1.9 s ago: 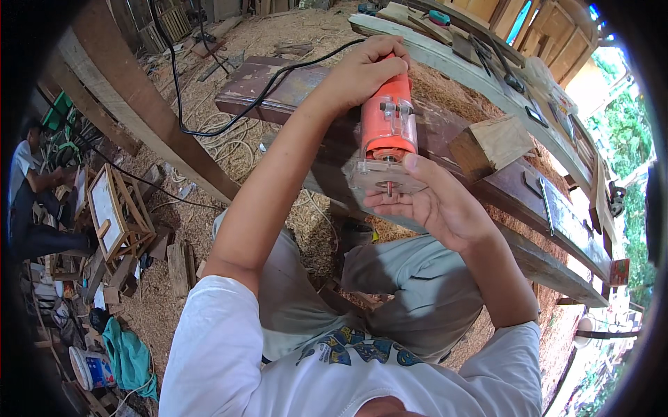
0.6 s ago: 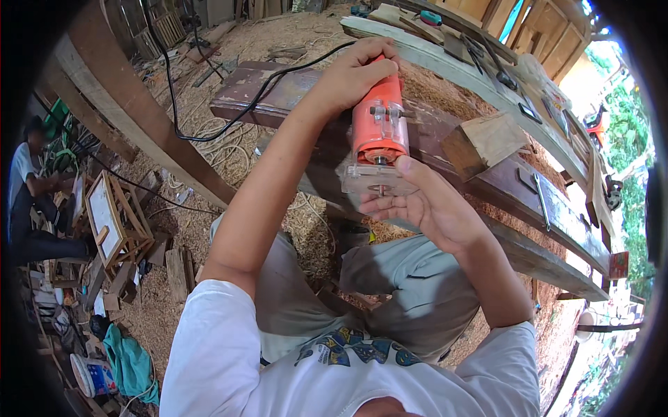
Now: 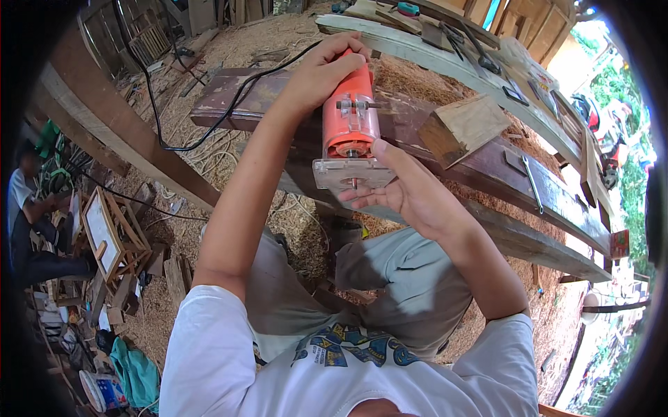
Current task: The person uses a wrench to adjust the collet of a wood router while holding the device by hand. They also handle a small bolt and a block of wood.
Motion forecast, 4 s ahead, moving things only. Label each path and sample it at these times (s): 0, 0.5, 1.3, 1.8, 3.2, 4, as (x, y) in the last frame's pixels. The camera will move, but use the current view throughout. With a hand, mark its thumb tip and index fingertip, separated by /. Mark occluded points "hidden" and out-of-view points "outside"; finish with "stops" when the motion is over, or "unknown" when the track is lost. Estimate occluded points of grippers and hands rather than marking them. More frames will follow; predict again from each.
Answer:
left hand: (361, 57)/(366, 56) (363, 57)/(367, 56) (365, 57)/(369, 58) (367, 58)/(368, 61) (355, 58)/(353, 45) (352, 62)/(360, 49)
right hand: (376, 139)/(347, 153) (376, 145)/(344, 163) (375, 146)/(344, 159) (377, 147)/(345, 157) (373, 153)/(387, 104) (372, 157)/(386, 94)

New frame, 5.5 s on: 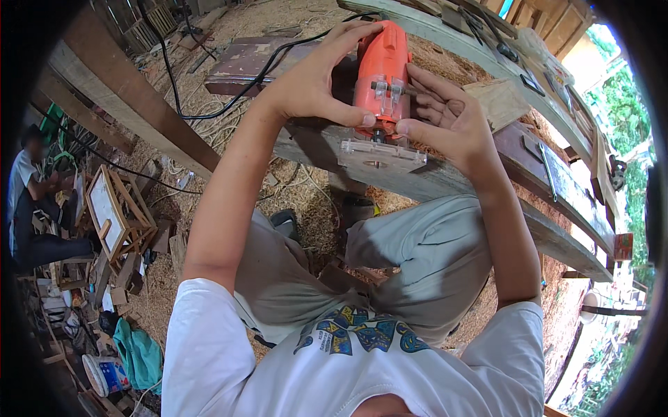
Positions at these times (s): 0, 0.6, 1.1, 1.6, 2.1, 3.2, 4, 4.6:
orange wood router with clear base: (383, 94) (383, 94) (382, 93) (382, 93) (380, 92) (384, 93) (407, 101) (396, 81)
right hand: (401, 126)/(407, 66) (404, 130)/(409, 71) (400, 125)/(407, 70) (400, 127)/(410, 80) (397, 127)/(404, 81) (409, 117)/(413, 88) (441, 120)/(425, 104) (476, 93)/(412, 88)

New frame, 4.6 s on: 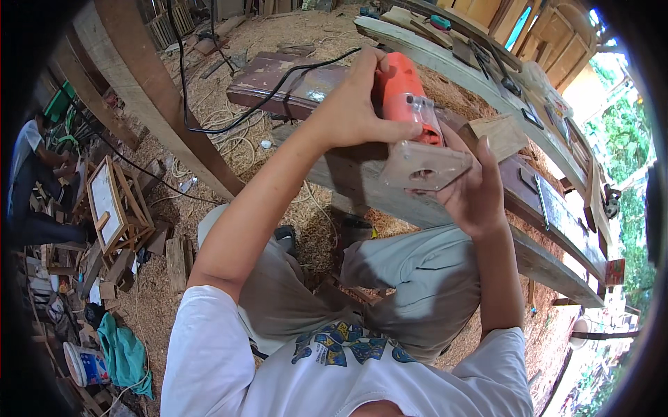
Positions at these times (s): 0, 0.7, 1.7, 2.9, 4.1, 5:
orange wood router with clear base: (409, 113) (401, 99) (401, 100) (401, 95) stops
silver combination wrench: (543, 203) (543, 203) (543, 203) (532, 211) (544, 233) (574, 203)
black L-shaped hex key: (527, 185) (527, 185) (527, 185) hidden (261, 235) (290, 92)
left hand: (414, 135)/(389, 71) (398, 107)/(386, 61) (416, 90)/(432, 64) (511, 197)/(518, 194) (259, 233)/(279, 171) (300, 101)/(316, 63)
right hand: (481, 129)/(423, 120) (448, 140)/(422, 123) (453, 173)/(476, 126) (531, 228)/(536, 218) (577, 239)/(563, 228) (593, 229)/(586, 214)

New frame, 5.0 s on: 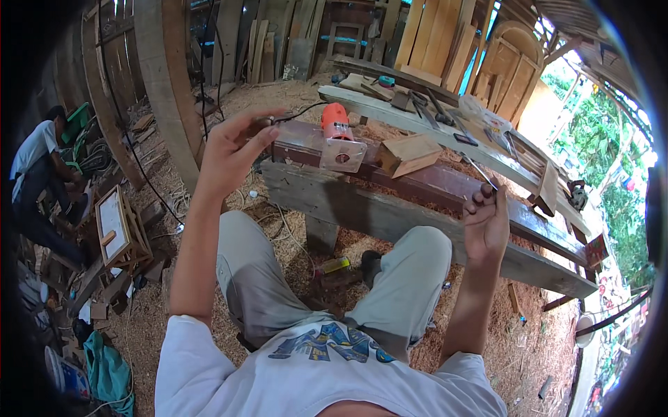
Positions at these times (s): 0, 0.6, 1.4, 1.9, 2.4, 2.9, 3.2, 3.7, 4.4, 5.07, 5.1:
silver combination wrench: (479, 172) (405, 117) (372, 111) (370, 112) (369, 112) (368, 114) (369, 114) (367, 115) (357, 126) stops
black L-shaped hex key: (272, 125) (322, 101) (313, 126) (318, 129) stops
left hand: (276, 127)/(283, 113) (322, 93)/(322, 87) (312, 123)/(304, 118) (315, 128)/(306, 121) stops
right hand: (505, 185)/(494, 176) (422, 110)/(414, 110) (387, 109)/(384, 109) (383, 111)/(382, 110) (380, 113)/(380, 110) (378, 120)/(380, 114) (378, 121)/(381, 114) (376, 126)/(379, 116) (374, 148)/(365, 135) (370, 152)/(358, 133) (370, 151)/(359, 132)

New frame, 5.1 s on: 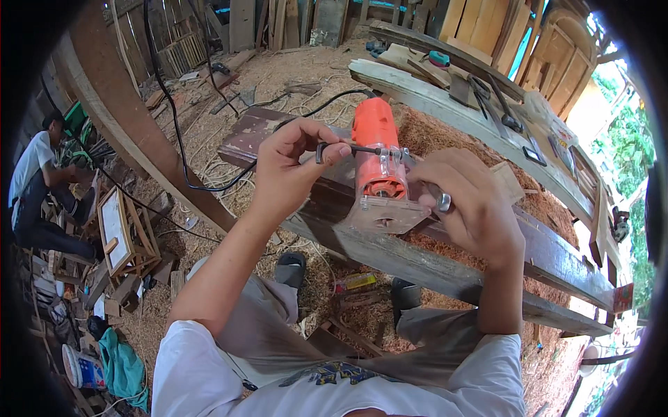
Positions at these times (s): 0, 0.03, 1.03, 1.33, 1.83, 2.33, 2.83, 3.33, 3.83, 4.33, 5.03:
silver combination wrench: (426, 180) (426, 180) (428, 181) (430, 182) (429, 182) (431, 182) (434, 164) (428, 126) (421, 116) (450, 129) (439, 175)
left hand: (343, 150)/(332, 138) (344, 150)/(332, 139) (346, 145)/(345, 142) (337, 143)/(334, 152) (323, 128)/(341, 151) (335, 128)/(340, 162) (338, 130)/(333, 157) (339, 133)/(334, 159) (342, 132)/(337, 157) stops
right hand: (430, 205)/(418, 176) (430, 202)/(418, 174) (430, 191)/(413, 166) (430, 192)/(413, 166) (428, 193)/(412, 165) (434, 193)/(413, 168) (433, 176)/(419, 155) (438, 106)/(423, 117) (424, 92)/(410, 108) (459, 115)/(445, 119) (434, 178)/(428, 163)

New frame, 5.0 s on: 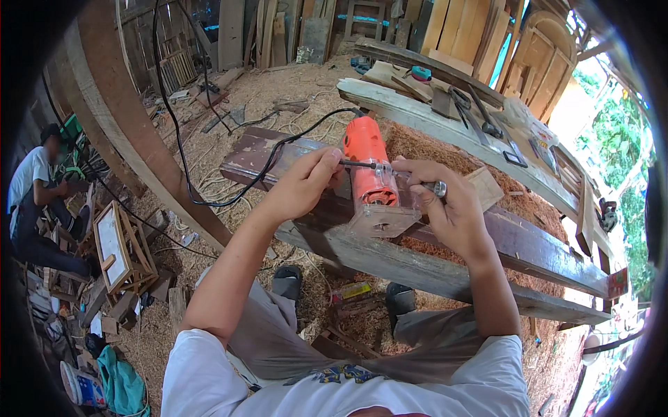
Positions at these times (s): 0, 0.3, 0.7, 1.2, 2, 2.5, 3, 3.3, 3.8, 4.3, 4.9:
silver combination wrench: (423, 182) (424, 193) (426, 193) (421, 179) (404, 132) (428, 161) (427, 170) (429, 165) (431, 172) (413, 194) (410, 192)
right hand: (418, 185)/(412, 172) (418, 199)/(409, 183) (419, 201)/(413, 187) (423, 194)/(409, 176) (405, 110)/(399, 128) (438, 148)/(424, 146) (423, 167)/(416, 162) (427, 157)/(420, 150) (430, 167)/(417, 170) (404, 193)/(405, 178) (407, 198)/(389, 171)

